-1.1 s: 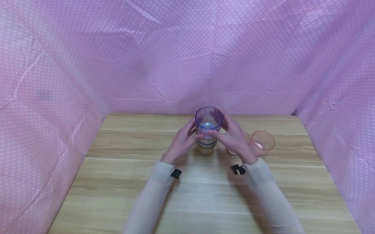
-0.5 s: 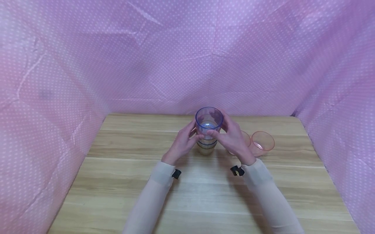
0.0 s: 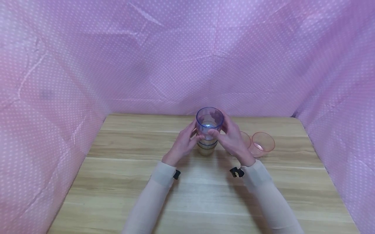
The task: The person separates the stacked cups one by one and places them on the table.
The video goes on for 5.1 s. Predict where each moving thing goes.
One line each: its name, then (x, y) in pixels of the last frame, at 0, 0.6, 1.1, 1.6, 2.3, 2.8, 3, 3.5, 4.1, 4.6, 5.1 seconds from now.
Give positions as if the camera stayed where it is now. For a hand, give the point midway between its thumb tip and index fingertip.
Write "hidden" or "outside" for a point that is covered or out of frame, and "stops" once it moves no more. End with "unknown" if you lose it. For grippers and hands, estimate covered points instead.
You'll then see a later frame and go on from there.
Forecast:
blue transparent plastic cup: (209, 122) (209, 123) (210, 122) (211, 121) (215, 117) (220, 115) (223, 116) (238, 118) (255, 120) (267, 122) (279, 124)
right hand: (210, 120) (210, 123) (211, 122) (211, 121) (215, 117) (221, 115) (224, 115) (240, 117) (257, 120) (270, 122) (281, 125)

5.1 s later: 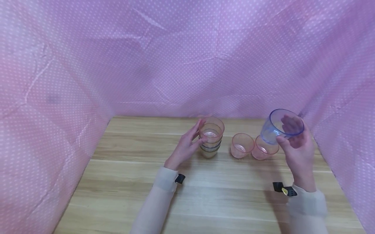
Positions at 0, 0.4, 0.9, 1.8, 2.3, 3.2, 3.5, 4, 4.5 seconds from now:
blue transparent plastic cup: (282, 126) (288, 132) (296, 137) (302, 142) (296, 143) (290, 150) stops
right hand: (284, 127) (291, 132) (301, 139) (306, 142) (300, 145) (293, 150) (293, 150) (302, 149) (304, 141)

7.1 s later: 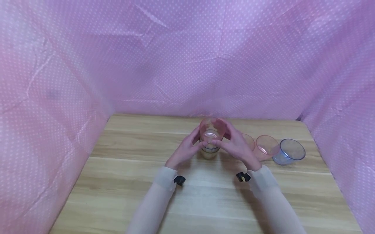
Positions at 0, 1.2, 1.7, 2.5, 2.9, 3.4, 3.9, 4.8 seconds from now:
pink transparent plastic cup: (212, 131) (212, 131) (212, 131) (214, 128) (216, 126) (219, 125) (229, 128) (251, 140)
right hand: (212, 130) (213, 131) (213, 131) (217, 129) (219, 126) (220, 126) (230, 130) (253, 142)

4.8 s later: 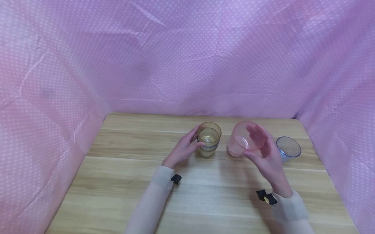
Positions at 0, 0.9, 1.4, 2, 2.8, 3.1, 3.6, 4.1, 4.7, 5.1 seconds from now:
pink transparent plastic cup: (247, 138) (268, 147) (280, 154) (288, 162) (292, 168) (292, 171) stops
right hand: (249, 139) (272, 149) (283, 156) (291, 165) (296, 169) (297, 172) (298, 174) (298, 173) (311, 169) (307, 160)

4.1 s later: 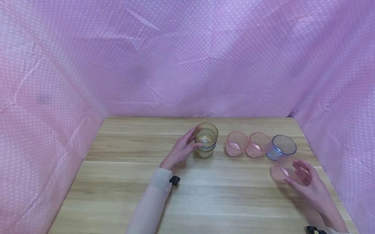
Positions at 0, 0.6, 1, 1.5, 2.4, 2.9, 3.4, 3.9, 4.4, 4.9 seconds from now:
right hand: (294, 170) (306, 166) (301, 157) (270, 149) (228, 142) (216, 137) (210, 135) (208, 134) stops

